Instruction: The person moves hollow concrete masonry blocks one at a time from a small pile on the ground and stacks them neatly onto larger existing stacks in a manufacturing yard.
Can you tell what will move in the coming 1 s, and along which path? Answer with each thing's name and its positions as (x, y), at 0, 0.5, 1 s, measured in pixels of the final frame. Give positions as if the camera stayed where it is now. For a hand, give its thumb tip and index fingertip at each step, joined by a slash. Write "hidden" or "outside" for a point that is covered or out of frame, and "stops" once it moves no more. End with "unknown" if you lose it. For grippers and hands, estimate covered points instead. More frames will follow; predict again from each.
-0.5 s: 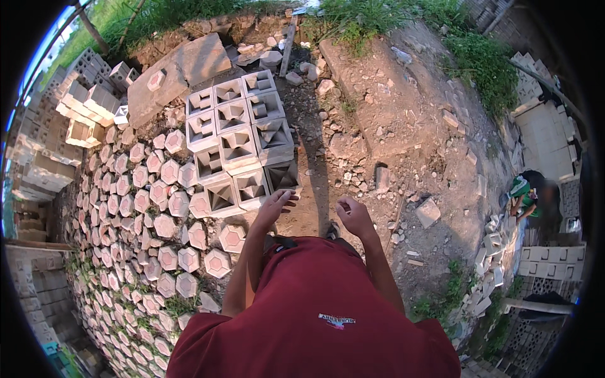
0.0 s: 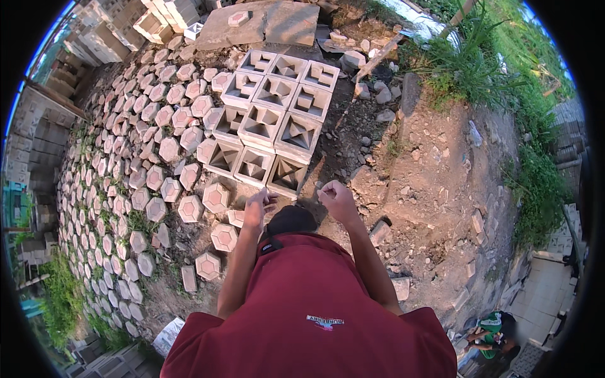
left hand: (263, 189)/(270, 197) (286, 140)/(293, 146) (292, 152)/(286, 166)
right hand: (321, 195)/(325, 193) (341, 139)/(343, 142) (315, 138)/(321, 138)

